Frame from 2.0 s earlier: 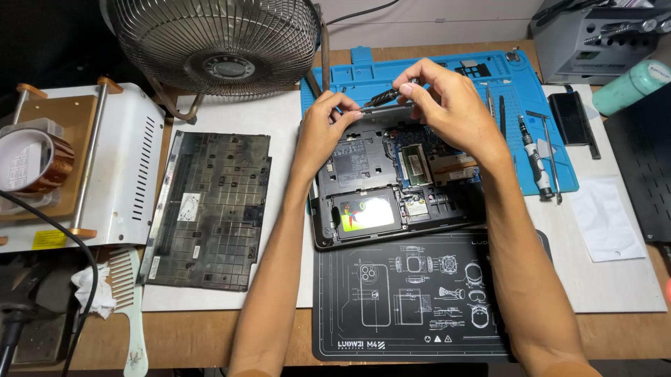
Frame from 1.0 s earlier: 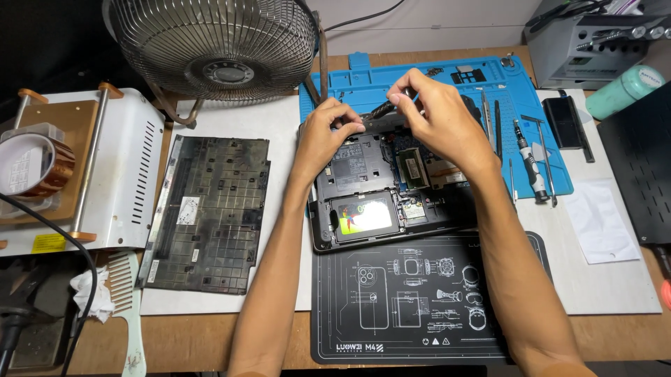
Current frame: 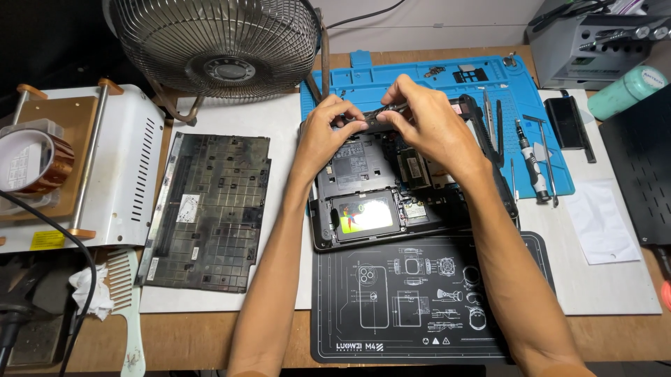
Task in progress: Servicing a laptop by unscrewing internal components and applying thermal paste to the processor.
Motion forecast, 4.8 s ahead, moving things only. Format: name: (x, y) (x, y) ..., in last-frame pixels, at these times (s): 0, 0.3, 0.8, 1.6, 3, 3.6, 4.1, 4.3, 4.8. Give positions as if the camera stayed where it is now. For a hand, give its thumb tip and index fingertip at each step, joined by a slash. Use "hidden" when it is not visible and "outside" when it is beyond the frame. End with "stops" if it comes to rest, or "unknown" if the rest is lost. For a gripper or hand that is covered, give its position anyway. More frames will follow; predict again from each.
black precision screwdriver: (384, 110) (385, 109) (393, 117) (363, 207) (332, 224) (325, 233) (323, 231) stops
left hand: (367, 126)/(363, 121) (370, 127)/(367, 112) (343, 91)/(361, 104) (345, 99)/(360, 111) stops
right hand: (381, 116)/(384, 105) (382, 115)/(386, 103) (386, 126)/(388, 116) (363, 217)/(373, 207) (336, 231)/(345, 219) (335, 225)/(334, 227) (329, 224)/(335, 222) (318, 237)/(331, 218) (324, 232)/(324, 214)

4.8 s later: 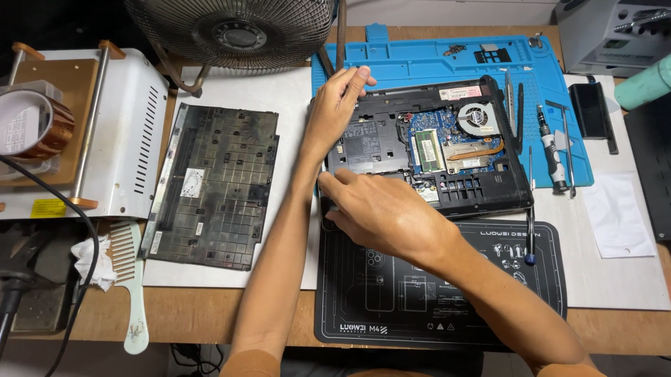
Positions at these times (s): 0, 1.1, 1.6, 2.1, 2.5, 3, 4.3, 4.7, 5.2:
black precision screwdriver: (332, 207) (330, 211) (331, 212) (330, 210) (332, 216) (331, 213) (335, 212) (339, 208) (387, 169)
right hand: (334, 213)/(335, 194) (342, 217)/(330, 200) (342, 223)/(331, 201) (339, 214)/(331, 205) (347, 218)/(336, 214) (343, 215)/(335, 213) (349, 214)/(337, 203) (352, 210)/(340, 190) (368, 189)/(366, 191)

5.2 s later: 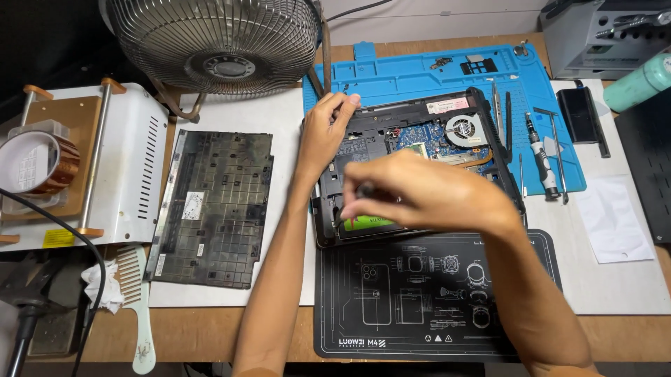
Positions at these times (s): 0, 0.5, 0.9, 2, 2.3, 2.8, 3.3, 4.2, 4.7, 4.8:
black precision screwdriver: (366, 191) (419, 77) (417, 84) (392, 94) (390, 96) (393, 94) (396, 91) (398, 93) (397, 101) (399, 102)
left hand: (358, 97)/(359, 111) (356, 101)/(355, 117) (355, 103)/(356, 116) (365, 115)/(361, 105) stops
right hand: (349, 211)/(347, 211) (419, 83)/(419, 86) (420, 88)/(420, 88) (413, 77)/(404, 83) (406, 81)/(399, 85) (411, 79)/(403, 84) (417, 75)/(406, 79) (420, 71)/(418, 89) (393, 106)/(400, 98) (394, 111)/(399, 99)

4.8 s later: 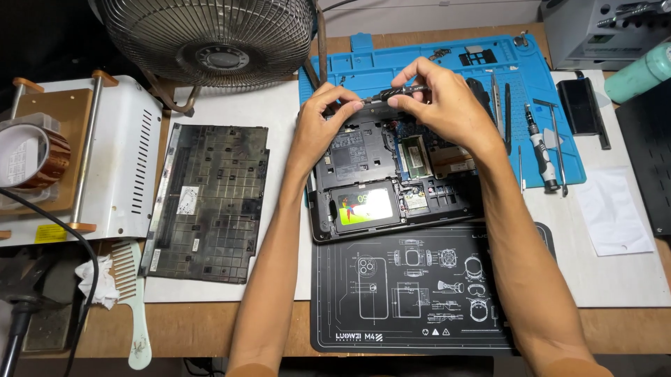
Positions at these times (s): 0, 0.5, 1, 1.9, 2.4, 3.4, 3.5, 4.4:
black precision screwdriver: (396, 92) (409, 89) (424, 197) (417, 211) (401, 212) (405, 207) (401, 206) (411, 207)
left hand: (360, 102)/(362, 107) (365, 102)/(358, 89) (363, 99)/(361, 102) stops
right hand: (391, 102)/(396, 89) (396, 99)/(406, 89) (417, 213)/(430, 202) (420, 223)/(439, 217) (406, 216)/(414, 216) (409, 218)/(410, 201) (398, 213)/(411, 200) (416, 219)/(420, 203)

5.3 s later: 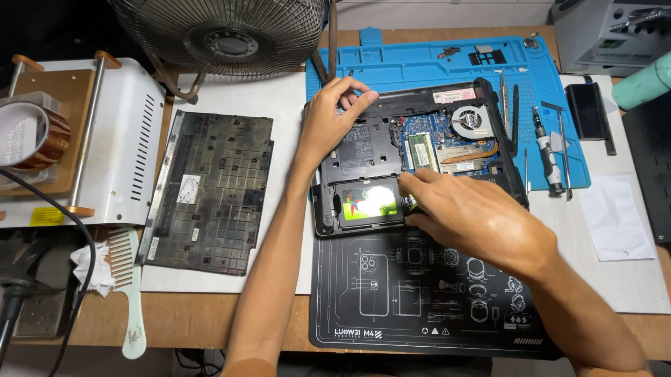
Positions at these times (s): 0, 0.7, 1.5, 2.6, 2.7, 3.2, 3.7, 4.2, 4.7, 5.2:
right hand: (414, 222)/(410, 192) (415, 215)/(420, 205) (420, 211)/(415, 205) (413, 217)/(421, 205) (415, 220)/(421, 203) (421, 219)/(419, 199) (428, 218)/(423, 200) (426, 213)/(416, 191) stops

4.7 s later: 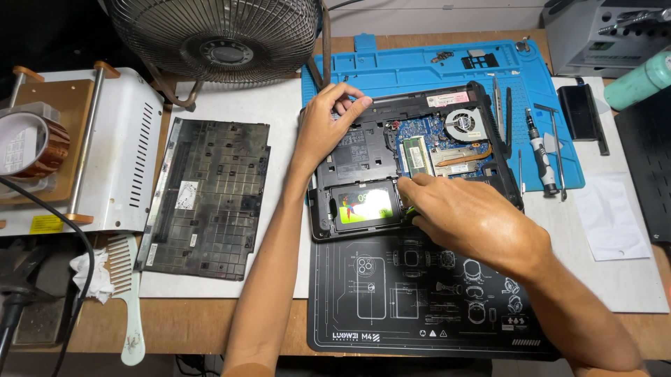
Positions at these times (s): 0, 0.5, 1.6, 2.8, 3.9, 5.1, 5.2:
right hand: (418, 219)/(414, 197) (419, 216)/(413, 194) (412, 220)/(419, 200) (413, 221)/(420, 203) (414, 222)/(417, 200) (412, 219)/(422, 208) (411, 220)/(424, 209)

